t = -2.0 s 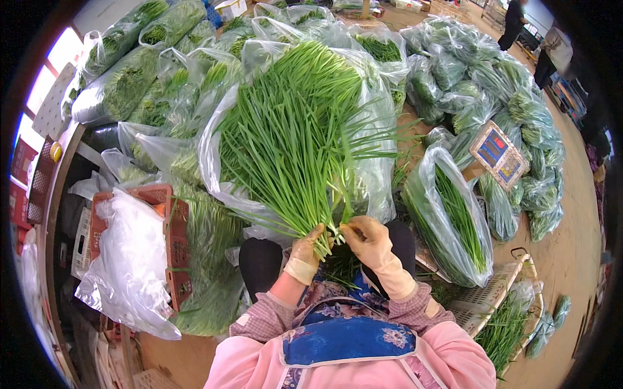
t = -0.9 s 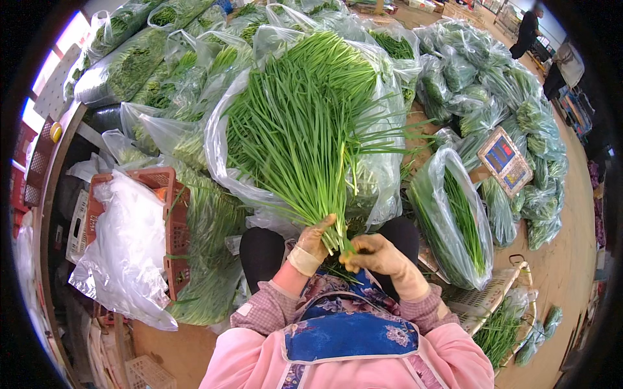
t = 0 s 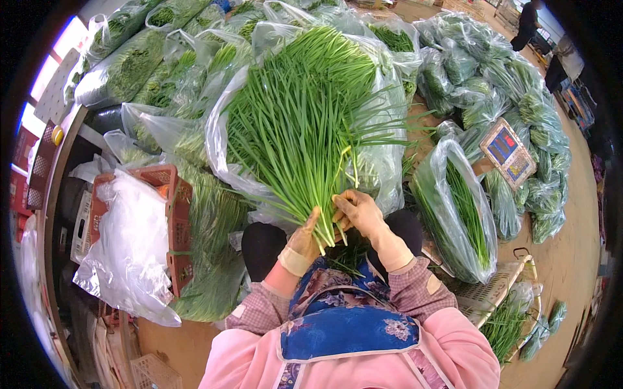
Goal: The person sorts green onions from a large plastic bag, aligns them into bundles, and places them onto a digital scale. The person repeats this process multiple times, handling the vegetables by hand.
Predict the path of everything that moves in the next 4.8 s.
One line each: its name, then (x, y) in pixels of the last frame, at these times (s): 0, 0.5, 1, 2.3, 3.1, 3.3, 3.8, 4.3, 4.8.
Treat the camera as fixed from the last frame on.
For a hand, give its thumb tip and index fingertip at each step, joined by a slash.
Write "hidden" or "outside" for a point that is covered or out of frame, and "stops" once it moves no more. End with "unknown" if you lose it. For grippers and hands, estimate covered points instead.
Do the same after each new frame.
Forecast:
bunch of green onions: (310, 180) (309, 177) (314, 182) (318, 182) (396, 171) (398, 174) (396, 178) (391, 181) (406, 176)
left hand: (315, 209)/(334, 209) (320, 206)/(326, 208) (291, 200)/(324, 192) (316, 216)/(321, 205) (389, 201)/(383, 190) (393, 190)/(388, 166) (396, 195)/(398, 183) (381, 193)/(394, 168) (348, 171)/(354, 163)
right hand: (333, 201)/(335, 207) (355, 250)/(350, 248) (335, 227)/(331, 204) (342, 201)/(339, 197) (377, 231)/(373, 221) (380, 238)/(377, 225) (383, 246)/(383, 234) (384, 247)/(382, 235) (409, 247)/(409, 229)

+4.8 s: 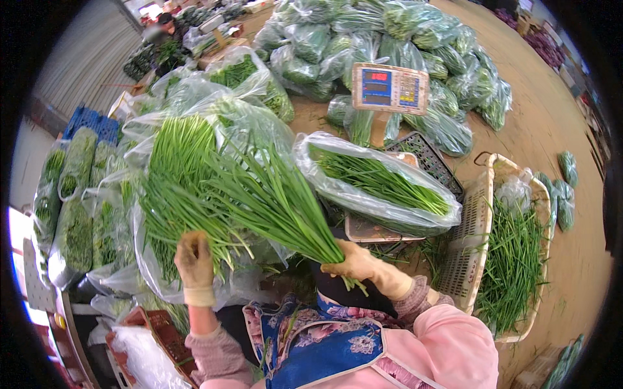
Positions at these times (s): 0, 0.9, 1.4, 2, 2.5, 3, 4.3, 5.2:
bunch of green onions: (280, 209) (388, 175) hidden hidden hidden hidden hidden hidden
bunch of green onions: hidden hidden hidden hidden hidden (183, 193) (200, 223) (188, 251)
small clear plastic bag of green onions: (375, 185) (371, 182) (348, 200) stops
left hand: (224, 248)/(224, 238) (308, 176)/(297, 162) (220, 267)/(208, 264) (193, 277)/(195, 275) (267, 326)/(269, 318) (225, 266)/(219, 260) (225, 250)/(226, 238) (209, 258)/(211, 251)
right hand: (323, 268)/(322, 247) (423, 197)/(427, 181) (251, 246)/(248, 211) (220, 240)/(206, 228) (227, 227)/(223, 211) (224, 215)/(217, 192) (265, 285)/(268, 278) (225, 227)/(233, 214)

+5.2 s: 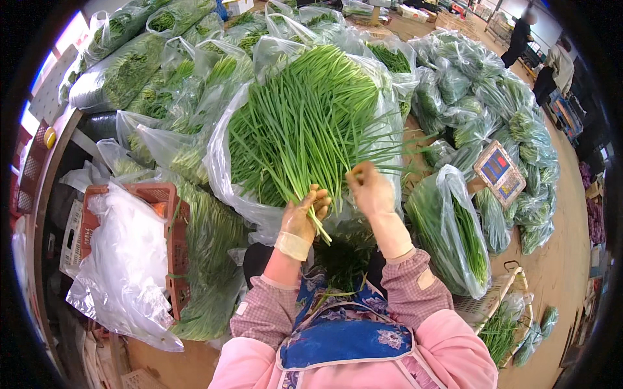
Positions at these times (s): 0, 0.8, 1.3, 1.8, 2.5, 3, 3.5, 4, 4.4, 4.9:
bunch of green onions: (292, 170) (285, 181) (243, 184) (280, 175) (263, 191) (266, 201) (277, 202) (284, 202) (272, 199) (427, 192)
left hand: (312, 192)/(316, 187) (304, 227)/(307, 214) (261, 215)/(267, 211) (297, 201)/(295, 195) (275, 217)/(287, 212) (270, 220)/(291, 213) (300, 226)/(301, 222) (301, 226)/(306, 223) (295, 237)/(299, 227) (370, 297)/(374, 285)
right hand: (348, 178)/(360, 173) (318, 239)/(311, 221) (358, 280)/(356, 277) (315, 206)/(324, 199) (315, 223)/(317, 204) (306, 222)/(305, 210) (326, 262)/(332, 249) (354, 285)/(354, 274) (334, 276)/(340, 279) (406, 255)/(387, 227)

